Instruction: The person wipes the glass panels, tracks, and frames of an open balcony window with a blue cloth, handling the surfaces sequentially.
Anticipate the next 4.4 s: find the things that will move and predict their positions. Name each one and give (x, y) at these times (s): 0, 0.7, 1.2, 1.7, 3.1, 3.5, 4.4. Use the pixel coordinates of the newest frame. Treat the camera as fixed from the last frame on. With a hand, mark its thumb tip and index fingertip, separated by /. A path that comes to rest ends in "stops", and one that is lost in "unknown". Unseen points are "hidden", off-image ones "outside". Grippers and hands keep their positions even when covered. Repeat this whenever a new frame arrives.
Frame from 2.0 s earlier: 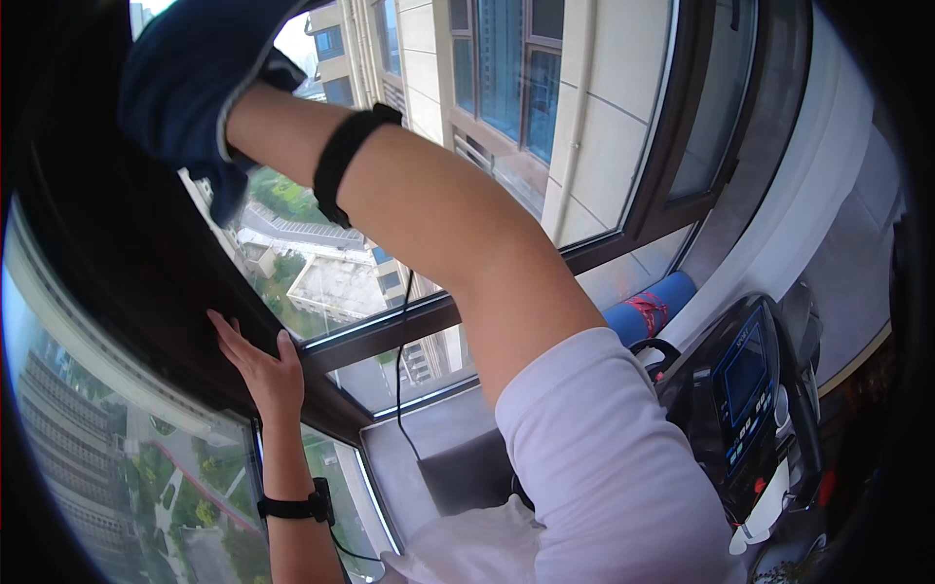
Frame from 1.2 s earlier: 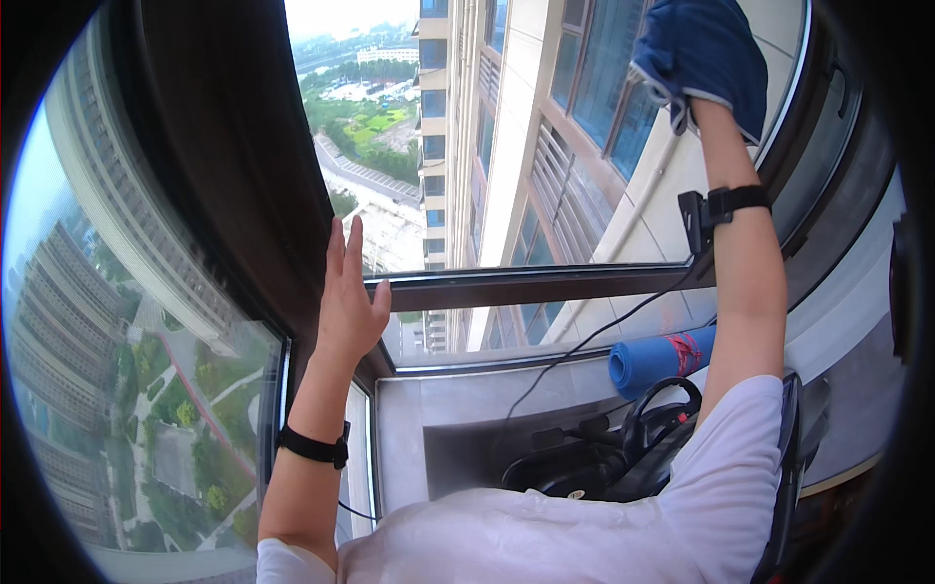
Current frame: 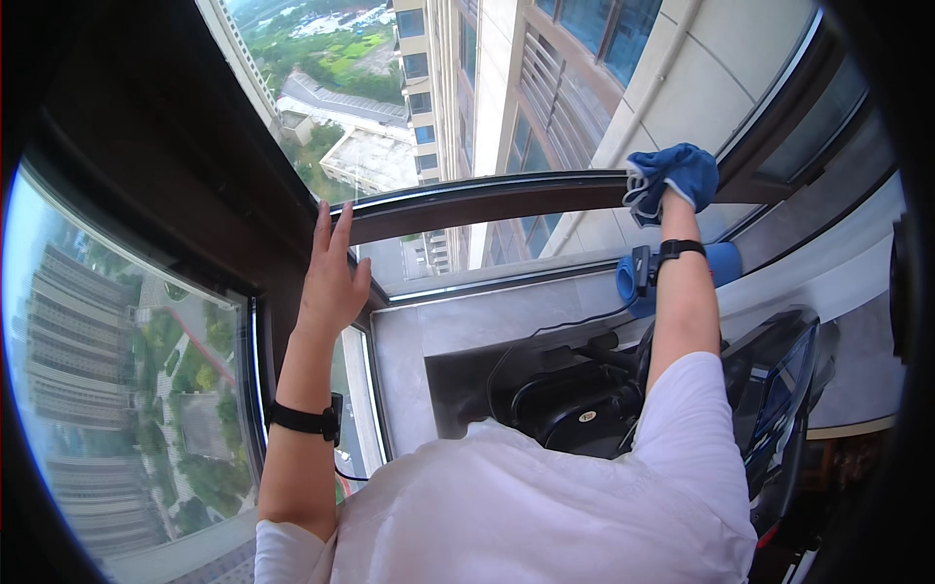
blue cloth with gray trim: (672, 178) (652, 46) (724, 82) outside hidden hidden hidden
left hand: (359, 261)/(349, 204) (352, 281)/(344, 227) (364, 209)/(348, 139) (305, 62)/outside (332, 14)/outside (335, 11)/outside (332, 20)/outside
right hand: (674, 146)/(669, 154) (611, 13)/(627, 3) (712, 36)/(718, 41) unknown

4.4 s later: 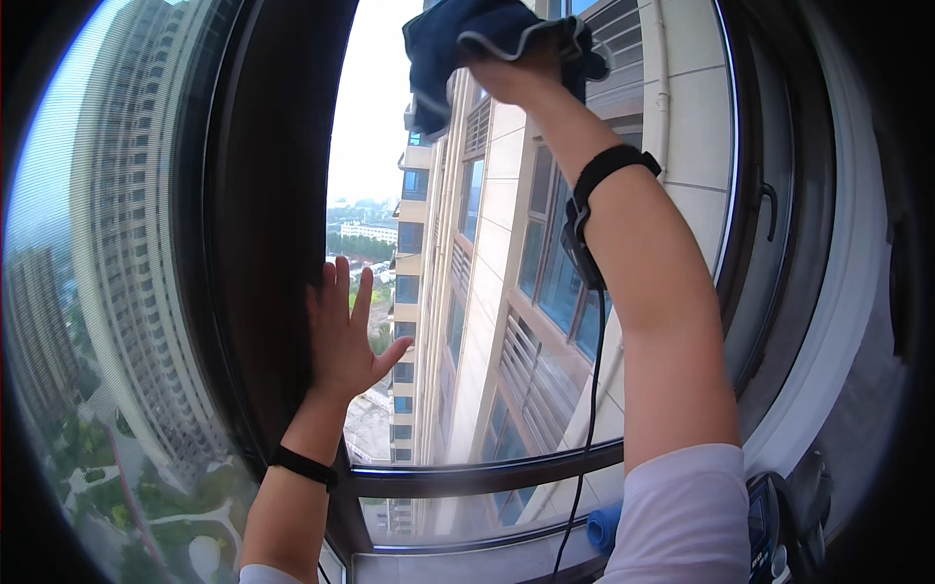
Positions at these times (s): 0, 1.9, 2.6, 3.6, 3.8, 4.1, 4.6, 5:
blue cloth with gray trim: (482, 44) (512, 501) (540, 523) (452, 547) (396, 545) (416, 523) (376, 557) (518, 553)
left hand: (401, 337)/(363, 270) (460, 395)/(435, 337) (466, 499)/(471, 472) (428, 528)/(421, 499) (381, 548)/(359, 520) (362, 543)/(335, 516) (372, 548)/(343, 523) (380, 563)/(359, 537)
right hand: (463, 52)/(493, 18) (522, 493)/(520, 487) (561, 501)/(548, 502) (455, 529)/(440, 524) (432, 532)/(414, 522) (450, 508)/(434, 498) (371, 546)/(369, 547) (520, 548)/(527, 552)

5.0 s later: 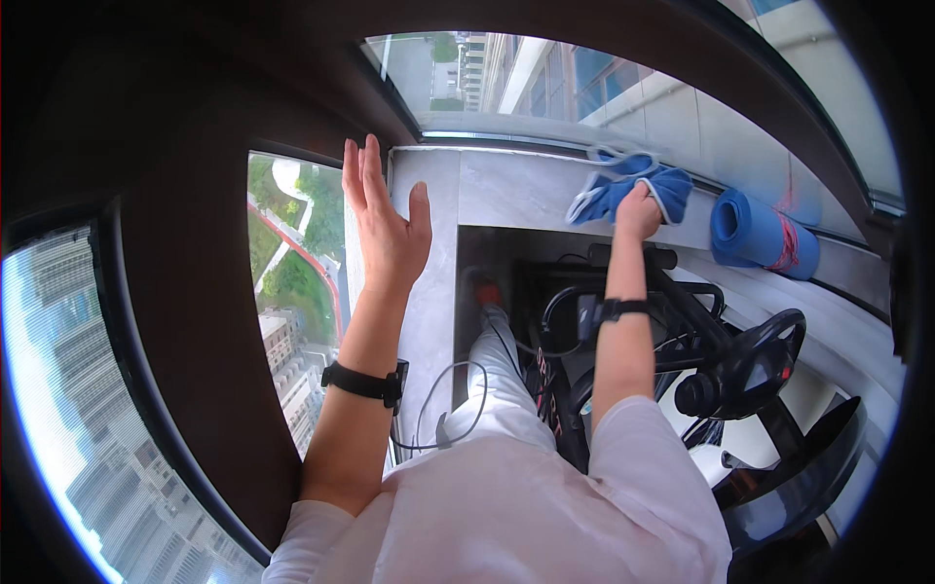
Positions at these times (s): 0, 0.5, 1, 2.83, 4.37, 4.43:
blue cloth with gray trim: (631, 187) (462, 181) (361, 133) (324, 330) (415, 394) (417, 413)
left hand: (420, 187)/(376, 138) (440, 297)/(412, 253) (386, 319)/(359, 286) (400, 453)/(386, 435) (412, 497)/(407, 485) (405, 505)/(400, 495)
right hand: (638, 181)/(640, 189) (438, 228)/(449, 218) (365, 177)/(368, 155) (323, 367)/(312, 352) (433, 418)/(424, 414) (437, 446)/(428, 442)

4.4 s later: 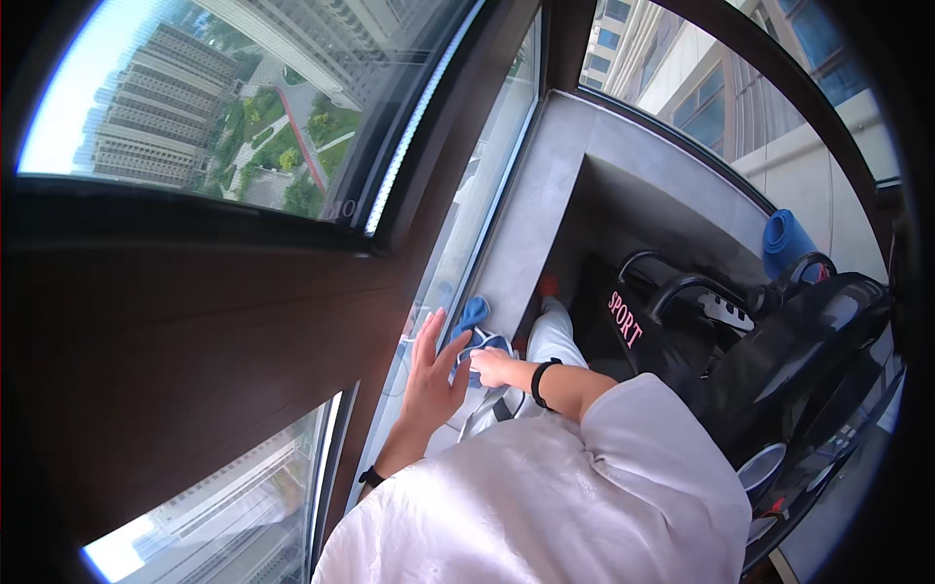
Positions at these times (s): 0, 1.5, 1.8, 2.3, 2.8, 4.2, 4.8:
blue cloth with gray trim: (476, 333) (456, 335) (481, 294) (453, 361) (408, 469) (416, 448) (386, 520)
left hand: (463, 364)/(471, 338) (423, 427)/(429, 417) (396, 451)/(394, 439) (391, 452)/(391, 444) (387, 512)/(384, 503) (404, 564)/(395, 559) (425, 564)/(416, 561)
right hand: (482, 376)/(473, 370) (469, 338)/(475, 318) (456, 326)/(478, 291) (451, 397)/(445, 373) (418, 481)/(409, 473) (429, 462)/(413, 446) (402, 526)/(392, 522)

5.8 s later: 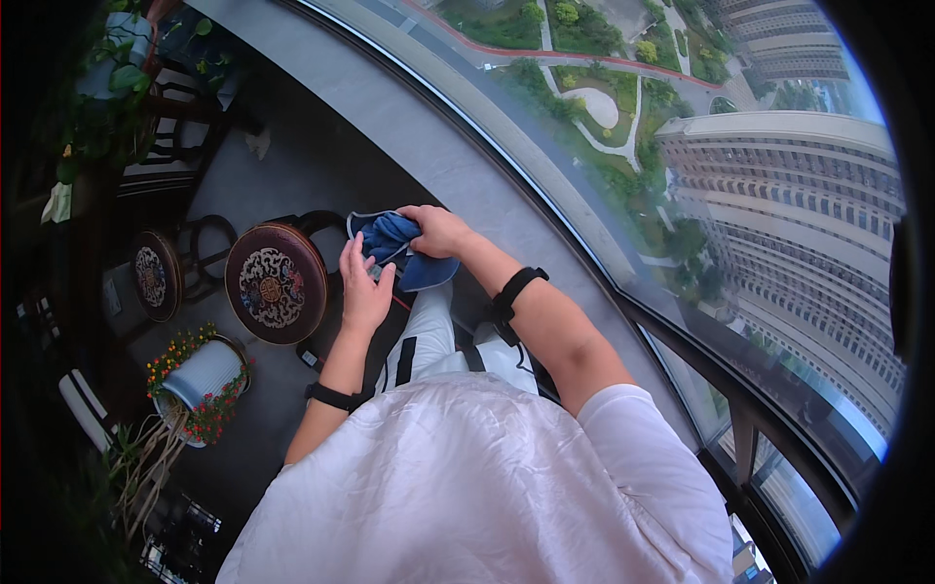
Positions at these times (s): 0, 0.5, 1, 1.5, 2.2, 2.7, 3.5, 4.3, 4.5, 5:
blue cloth with gray trim: (400, 245) (739, 221) (566, 344) (643, 400) (662, 470) (624, 476) (610, 493) (630, 497) (651, 526) (629, 526)
left hand: (390, 267)/(358, 233) (415, 218)/(391, 184) (546, 292)/(533, 275) (627, 383)/(643, 370) (705, 499)/(697, 496) (676, 452)/(664, 458) (690, 428)/(686, 449) (695, 453)/(690, 456) (709, 505)/(704, 508) (624, 528)/(648, 511)
right hand: (418, 245)/(399, 215) (690, 291)/(734, 270) (574, 347)/(590, 317) (651, 428)/(663, 414) (628, 454)/(644, 442) (616, 513)/(621, 503) (594, 526)/(601, 525) (602, 550)/(607, 550) (614, 580)/(618, 580) (627, 533)/(622, 534)

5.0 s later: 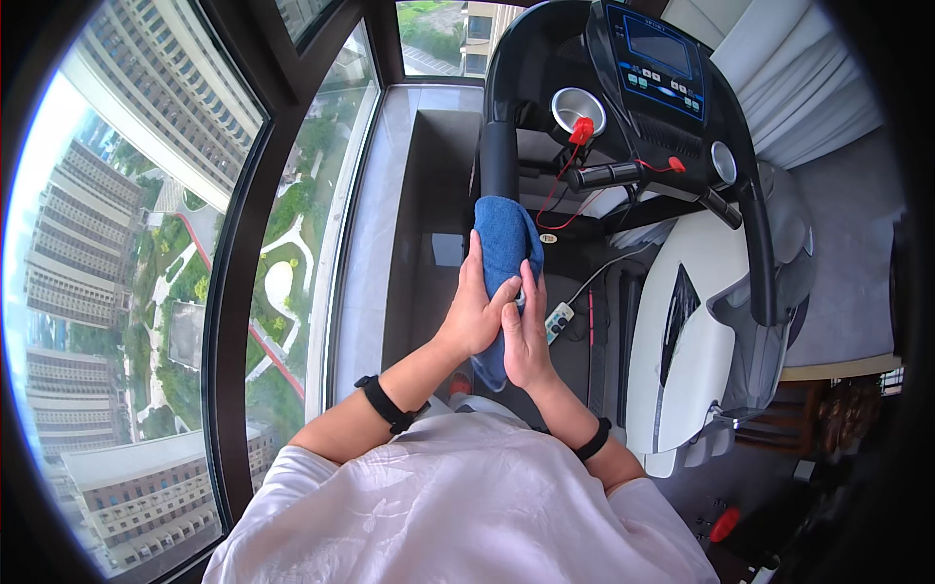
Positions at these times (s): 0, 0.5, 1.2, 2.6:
blue cloth with gray trim: (505, 270) (505, 162) (504, 210) (552, 340)
left hand: (514, 272)/(468, 227) (531, 137)/(484, 113) (532, 175)/(488, 136) (574, 373)/(598, 320)
right hand: (507, 303)/(529, 260) (518, 135)/(534, 129) (517, 173)/(542, 163) (536, 355)/(584, 310)

